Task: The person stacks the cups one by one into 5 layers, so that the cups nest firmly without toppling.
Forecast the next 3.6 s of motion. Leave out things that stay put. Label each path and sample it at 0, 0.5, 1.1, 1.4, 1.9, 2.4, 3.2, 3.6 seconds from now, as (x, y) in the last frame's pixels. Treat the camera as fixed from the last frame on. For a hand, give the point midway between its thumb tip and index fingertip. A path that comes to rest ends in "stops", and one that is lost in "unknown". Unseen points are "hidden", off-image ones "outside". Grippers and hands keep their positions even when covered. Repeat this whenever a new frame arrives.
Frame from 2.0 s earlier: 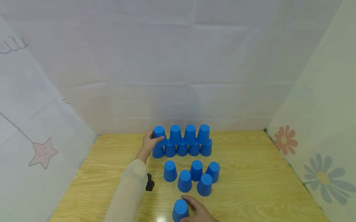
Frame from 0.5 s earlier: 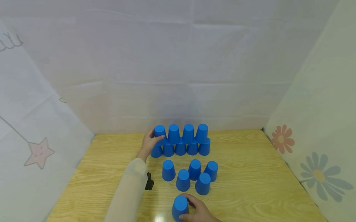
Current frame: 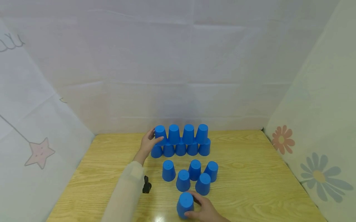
blue plastic cup: (185, 205) (191, 198) (196, 177) (200, 165) (204, 146) (199, 132) (188, 121) (187, 120)
left hand: (154, 132) (149, 135) (145, 148) (149, 155) (159, 164) (163, 166) (165, 167) (166, 167)
right hand: (180, 201) (186, 194) (192, 174) (196, 163) (200, 144) (194, 129) (184, 118) (183, 117)

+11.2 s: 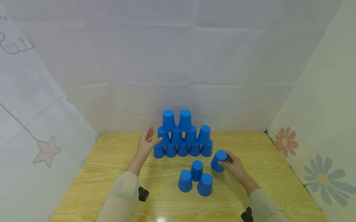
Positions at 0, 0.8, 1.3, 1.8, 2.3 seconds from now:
blue plastic cup: (219, 161) (221, 143) (218, 130) (209, 123) (203, 121)
left hand: (152, 132) (163, 152) (176, 165) (182, 172) (182, 175)
right hand: (215, 157) (218, 139) (215, 125) (205, 118) (198, 116)

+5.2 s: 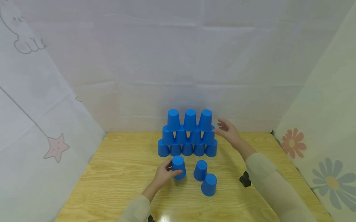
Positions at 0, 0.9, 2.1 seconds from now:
blue plastic cup: (179, 167) (176, 138) (177, 104)
left hand: (175, 163) (172, 135) (173, 101)
right hand: (211, 124) (211, 154) (205, 176)

